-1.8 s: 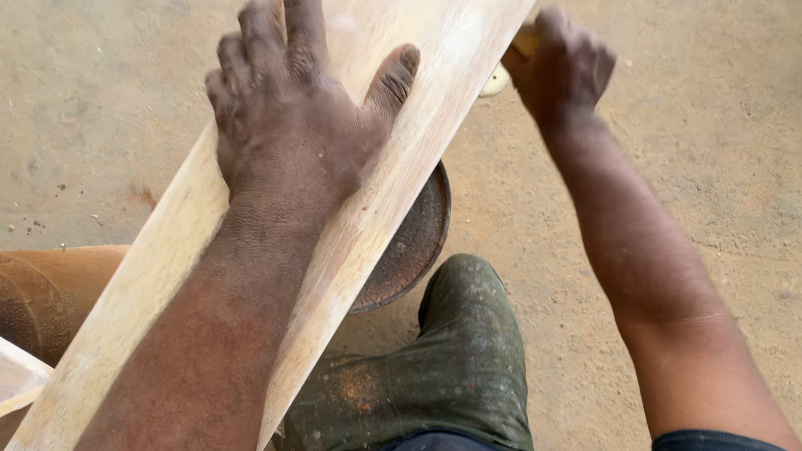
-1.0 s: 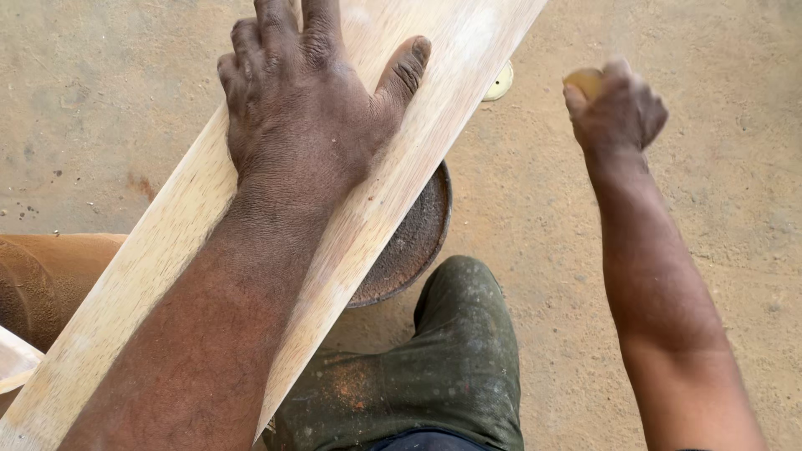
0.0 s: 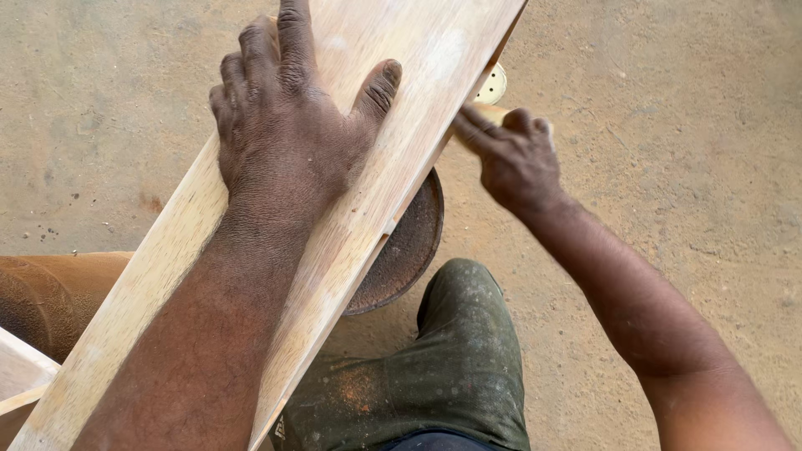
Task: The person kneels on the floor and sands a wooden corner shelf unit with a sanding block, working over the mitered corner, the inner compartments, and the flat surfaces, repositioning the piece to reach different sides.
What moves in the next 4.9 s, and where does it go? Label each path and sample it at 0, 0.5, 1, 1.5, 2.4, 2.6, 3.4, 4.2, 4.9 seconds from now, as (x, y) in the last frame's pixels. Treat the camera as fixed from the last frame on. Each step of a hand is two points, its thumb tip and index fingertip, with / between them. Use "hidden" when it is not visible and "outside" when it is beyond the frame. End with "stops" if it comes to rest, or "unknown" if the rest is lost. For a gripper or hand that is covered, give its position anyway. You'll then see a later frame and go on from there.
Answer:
folded yellow sandpaper disc: (501, 118) (463, 203) (435, 243) (482, 142) (458, 118) (426, 177) (435, 66) outside (483, 5)
left hand: (387, 88)/outside (383, 90)/outside (376, 93)/outside (367, 100)/outside (360, 99)/(264, 2) (366, 93)/(268, 3) (355, 81)/(274, 12) (347, 70)/(278, 11) outside
right hand: (475, 153)/(429, 141) (459, 194)/(429, 165) (418, 250)/(402, 223) (440, 155)/(411, 126) (374, 120)/(388, 79) (404, 196)/(388, 183) (409, 80)/outside (457, 60)/(481, 4) (469, 49)/outside

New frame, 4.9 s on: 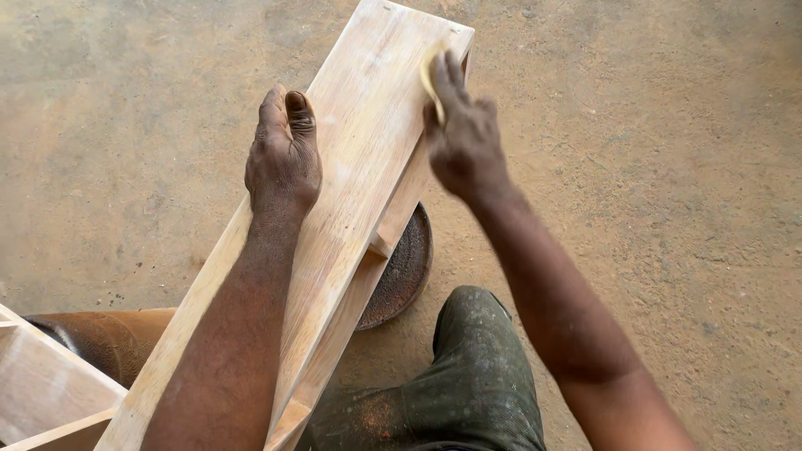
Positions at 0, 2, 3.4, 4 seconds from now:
folded yellow sandpaper disc: (432, 80) (406, 94) (319, 361) outside
left hand: (302, 94)/(274, 89) (277, 102)/(255, 103) (295, 86)/(278, 76) (130, 301)/(110, 251)
right hand: (427, 111)/(439, 69) (396, 117)/(406, 75) (346, 337)/(318, 302) outside

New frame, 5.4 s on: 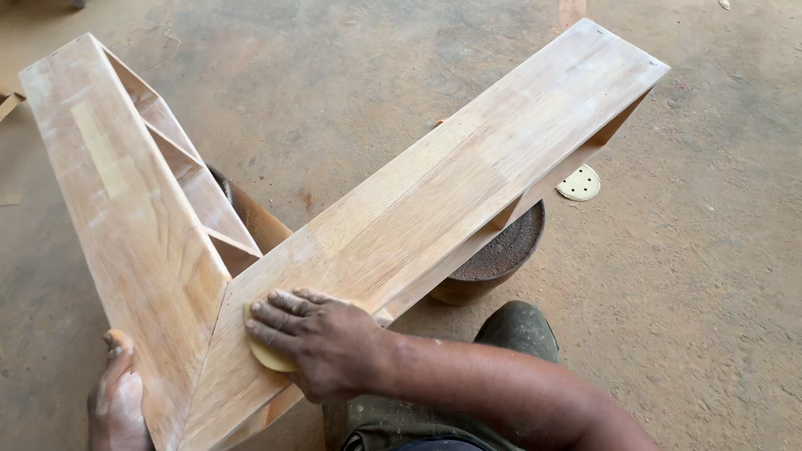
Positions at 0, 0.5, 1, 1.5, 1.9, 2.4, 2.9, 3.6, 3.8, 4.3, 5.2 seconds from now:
folded yellow sandpaper disc: (269, 341) (594, 46) (480, 126) (209, 408) (399, 260) (224, 295) (236, 325) (249, 357) (168, 263) (156, 241) (160, 151)
left hand: (101, 342)/(134, 323) (116, 304)/(136, 298) (127, 337)/(142, 328) (144, 307)/(182, 295) (160, 296)/(124, 292) (209, 302)/(216, 255) (266, 340)/(259, 304) (278, 374)/(279, 335) (207, 276)/(205, 250) (196, 249)/(190, 224) (197, 146)/(184, 131)
right hand: (306, 327)/(281, 291) (582, 48)/(601, 27) (471, 137)/(463, 110) (243, 409)/(199, 373) (408, 282)/(377, 244) (292, 358)/(259, 277) (314, 221)/(341, 205) (322, 217)/(346, 200) (324, 214)/(350, 197) (320, 215)/(348, 199) (341, 237)/(364, 211)

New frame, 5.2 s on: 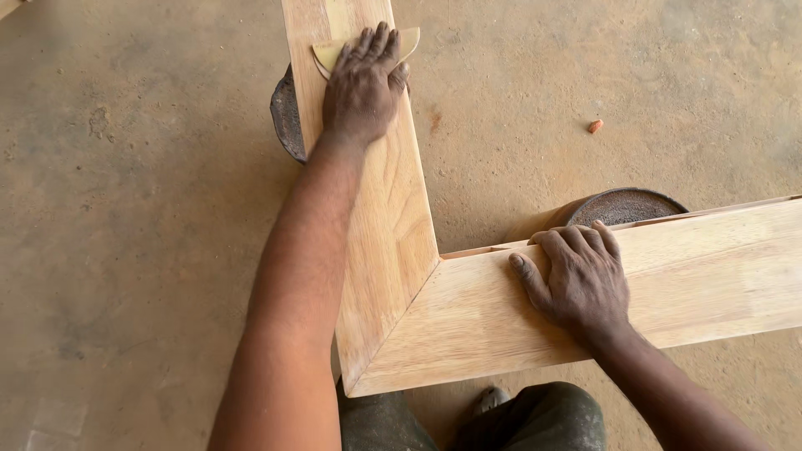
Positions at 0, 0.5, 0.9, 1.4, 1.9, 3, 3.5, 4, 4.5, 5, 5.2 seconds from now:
folded yellow sandpaper disc: (365, 50) (412, 309) (361, 106) outside (364, 68) outside outside (309, 132) outside outside (364, 107)
left hand: (406, 67)/(394, 35) (421, 345)/(436, 323) (387, 138)/(396, 106) outside (379, 65)/(402, 65) outside outside (317, 157)/(347, 155) outside outside (377, 126)/(412, 106)
right hand: (515, 258)/(542, 238) (515, 271)/(533, 257) (506, 293)/(527, 277) (485, 300)/(525, 289) (460, 226)/(453, 257) (459, 230)/(438, 259) (461, 232)/(434, 261) (462, 231)/(428, 252) (456, 218)/(429, 250) (455, 208)/(431, 244) (450, 208)/(428, 242)

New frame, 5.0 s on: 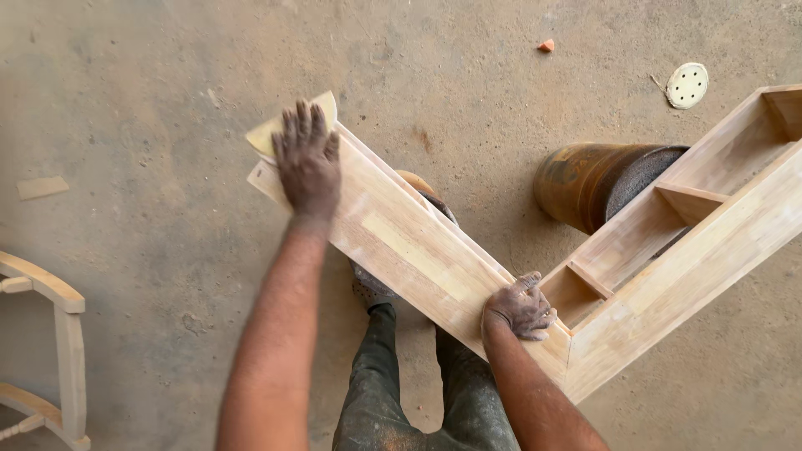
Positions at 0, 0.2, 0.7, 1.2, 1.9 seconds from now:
folded yellow sandpaper disc: (292, 125) (450, 257) (345, 176) (274, 151) (308, 138)
left hand: (352, 140)/(332, 106) (468, 263)/(481, 236) (384, 193)/(376, 159) (294, 188)/(310, 157) (313, 128)/(319, 149)
right hand: (542, 266)/(529, 281) (536, 265)/(525, 278) (511, 273)/(503, 282) (498, 292)/(518, 326) (499, 261)/(525, 304)

